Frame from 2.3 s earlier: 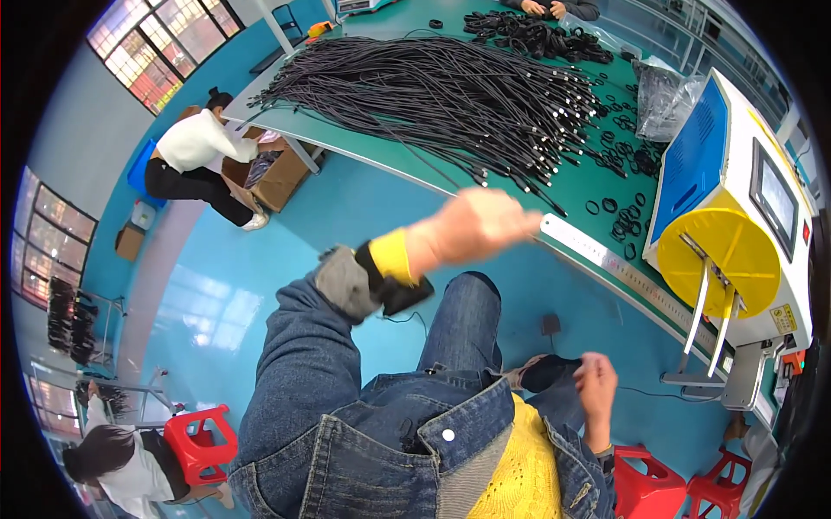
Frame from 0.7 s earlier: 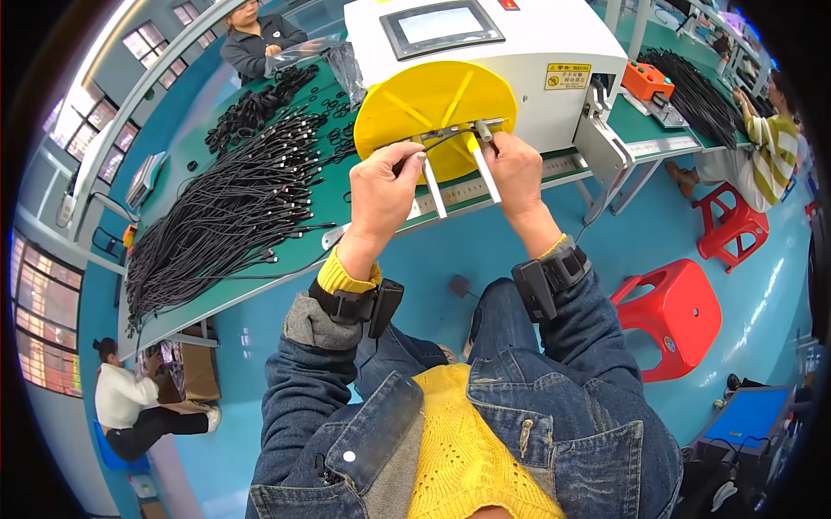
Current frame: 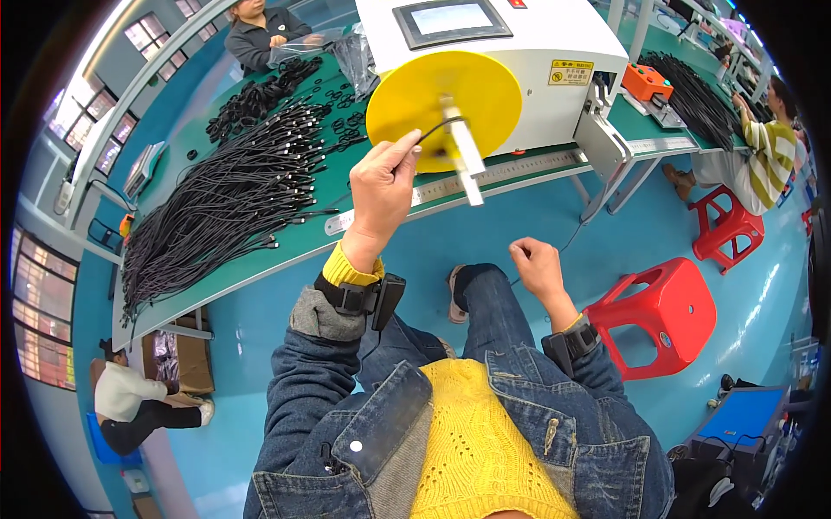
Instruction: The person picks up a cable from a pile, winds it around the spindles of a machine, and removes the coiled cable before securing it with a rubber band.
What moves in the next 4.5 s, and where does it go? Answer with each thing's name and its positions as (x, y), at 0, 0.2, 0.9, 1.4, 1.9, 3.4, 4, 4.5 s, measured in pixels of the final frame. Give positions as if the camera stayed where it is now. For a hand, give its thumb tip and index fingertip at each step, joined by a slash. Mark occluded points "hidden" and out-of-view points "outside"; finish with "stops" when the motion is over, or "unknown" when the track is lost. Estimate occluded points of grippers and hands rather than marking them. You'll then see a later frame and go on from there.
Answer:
black cable: (418, 140) (430, 142) (463, 156) (467, 155) (467, 152) (467, 249) (424, 298) (433, 319)
left hand: (420, 154)/(421, 138) (427, 159)/(429, 139) (445, 183)/(447, 159) (477, 185)/(474, 165) (461, 169)/(456, 139) (470, 264)/(453, 264) (438, 302)/(441, 308) (453, 319)/(450, 327)
right hand: (515, 245)/(515, 246) (513, 255)/(512, 258) (508, 258)/(508, 263) (490, 185)/(496, 182) (483, 179)/(497, 133) (468, 245)/(475, 234) (432, 285)/(436, 276) (447, 304)/(445, 293)

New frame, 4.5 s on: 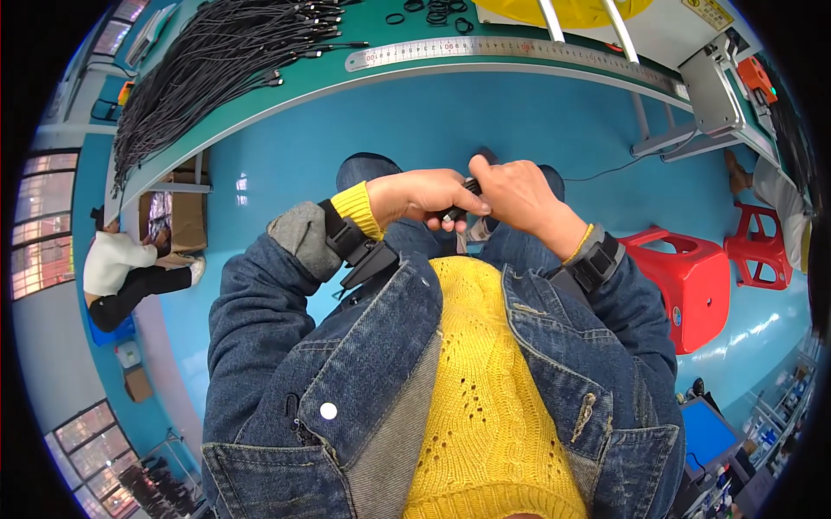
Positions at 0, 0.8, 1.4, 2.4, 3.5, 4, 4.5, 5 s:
black cable: (462, 199) (454, 191) (388, 151) (426, 147) (446, 168) (404, 141) hidden hidden
black rubber band: (395, 18) (395, 18) (392, 18) (453, 192) (451, 160) (404, 141) hidden hidden
left hand: (488, 205)/(481, 214) (465, 206)/(465, 219) (407, 156)/(411, 153) (442, 157)/(450, 156) (463, 200)/(466, 177) (410, 124)/(429, 140) outside (247, 78)/(246, 76)
right hand: (484, 185)/(485, 172) (462, 188)/(453, 180) (406, 20)/(407, 14) (463, 177)/(457, 182) (456, 144)/(462, 150) (468, 128)/(466, 151) (494, 193)/(496, 204) (486, 190)/(487, 199)

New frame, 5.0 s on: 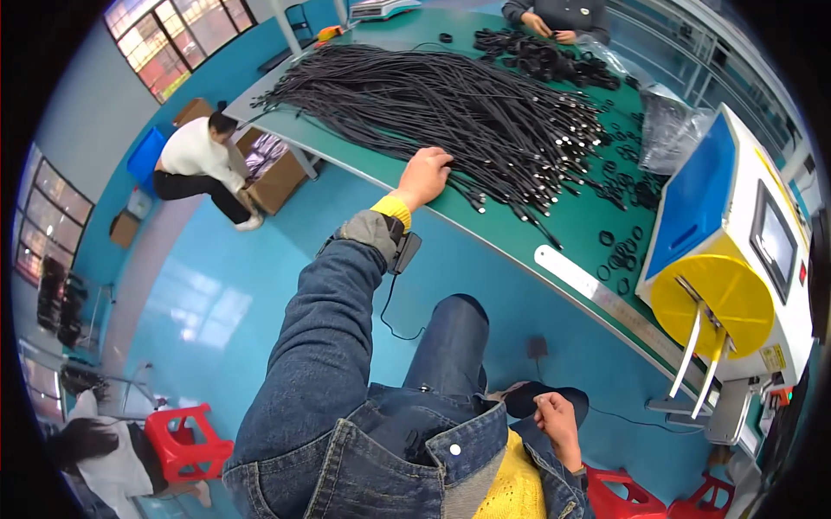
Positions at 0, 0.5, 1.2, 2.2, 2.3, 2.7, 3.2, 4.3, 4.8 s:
black cable: hidden (393, 146) (498, 336) (687, 298) (689, 307) (682, 307) (699, 350) (694, 356) (689, 357)
left hand: (445, 162)/(444, 158) (413, 149)/(409, 144) (498, 350)/(504, 344) (689, 312)/(694, 304) (685, 311)/(690, 303) (672, 312)/(679, 303) (669, 343)/(689, 331) (678, 365)/(701, 328) (685, 367)/(703, 333)
right hand: (539, 398)/(535, 403) (539, 399)/(534, 403) (551, 447)/(544, 422) (707, 341)/(710, 339) (700, 349)/(703, 348) (630, 417)/(629, 414) (603, 421)/(599, 420) (675, 378)/(703, 365) (674, 370)/(714, 338)

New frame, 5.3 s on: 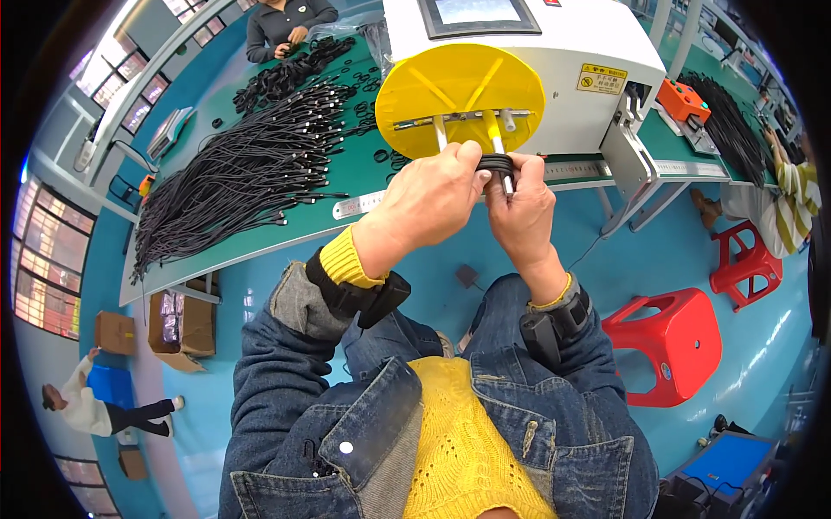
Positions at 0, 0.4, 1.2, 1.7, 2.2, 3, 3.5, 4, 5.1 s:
black cable: (488, 165) (469, 268) (435, 316) (430, 322) (431, 326) (344, 283) (351, 276) (403, 280) (424, 309)
black rubber band: hidden (393, 178) (393, 178) (393, 178) (393, 178) (384, 192) (370, 263) (422, 305) (422, 308)
left hand: (483, 184)/(465, 175) (466, 277)/(452, 269) (458, 314)/(453, 327) (443, 326)/(443, 336) (445, 344)/(437, 349) (361, 284)/(363, 277) (372, 278)/(372, 269) (424, 288)/(420, 287) (442, 332)/(444, 312)
right hand: (491, 176)/(510, 161) (475, 263)/(483, 251) (450, 304)/(453, 292) (435, 314)/(432, 307) (424, 315)/(430, 309) (381, 203)/(386, 190) (374, 251)/(379, 260) (440, 311)/(433, 318) (421, 280)/(430, 282)

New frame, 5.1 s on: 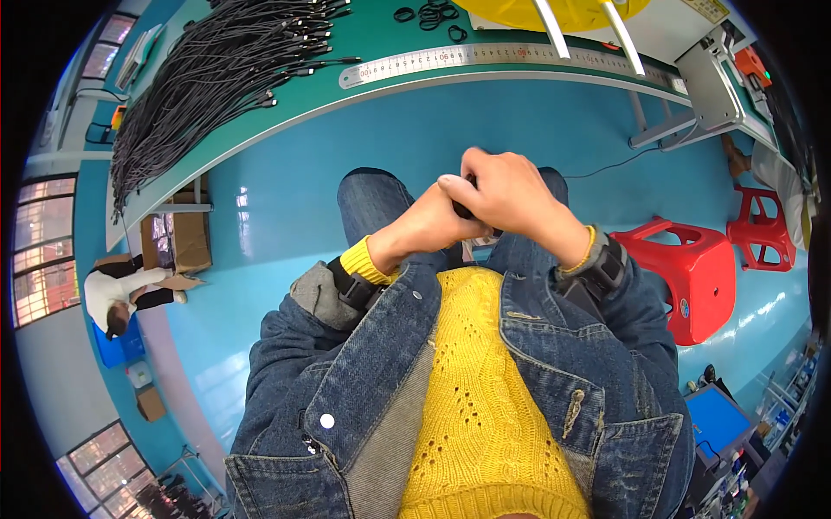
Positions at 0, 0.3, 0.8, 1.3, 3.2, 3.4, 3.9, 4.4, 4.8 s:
black cable: (465, 202) (438, 180) (321, 75) hidden hidden hidden hidden hidden hidden
black cable: hidden hidden hidden hidden (211, 142) (227, 152) (361, 223) (480, 182) (556, 31)
black rubber band: (464, 201) (438, 181) hidden hidden hidden hidden hidden hidden hidden
left hand: (486, 233)/(488, 208) (451, 172)/(468, 191) (318, 43)/(334, 60) (228, 95)/(228, 91) (222, 140)/(215, 136) (234, 147)/(229, 144) (402, 227)/(404, 216) (475, 189)/(482, 180) (579, 40)/(580, 23)
right hand: (463, 165)/(472, 168) (470, 143)/(470, 165) (510, 210)/(513, 219) unknown

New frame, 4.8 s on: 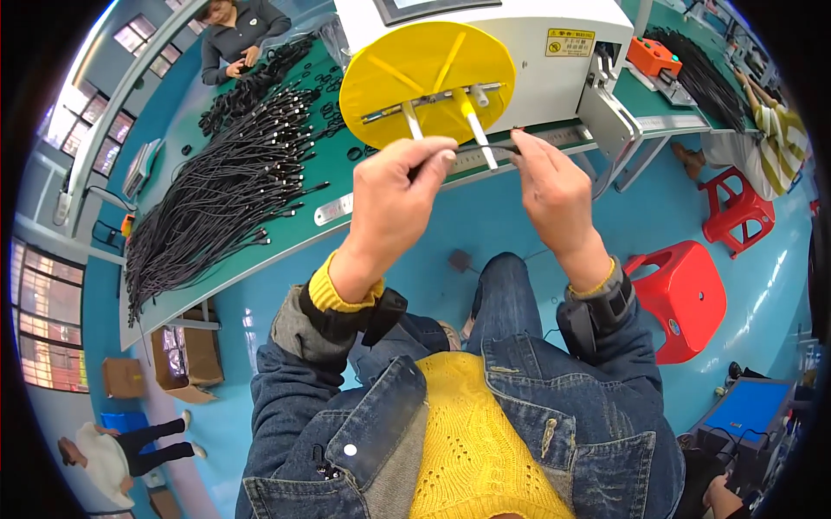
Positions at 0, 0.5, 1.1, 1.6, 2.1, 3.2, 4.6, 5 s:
black cable: (435, 157) (422, 114) (419, 126) (450, 138) (469, 139) (469, 146) (417, 308) (382, 303)
left hand: (447, 160)/(447, 144) (432, 116)/(430, 105) (407, 153)/(404, 137) (417, 175)/(412, 148) (463, 150)/(460, 111) (462, 157)/(446, 146) (429, 323)/(424, 326) (400, 309)/(402, 312)
right hand: (519, 155)/(517, 135) (482, 121)/(499, 133) (499, 242)/(507, 245) (506, 266)/(512, 268) (489, 168)/(494, 165) (465, 158)/(483, 130) (428, 304)/(421, 288) (389, 299)/(382, 284)

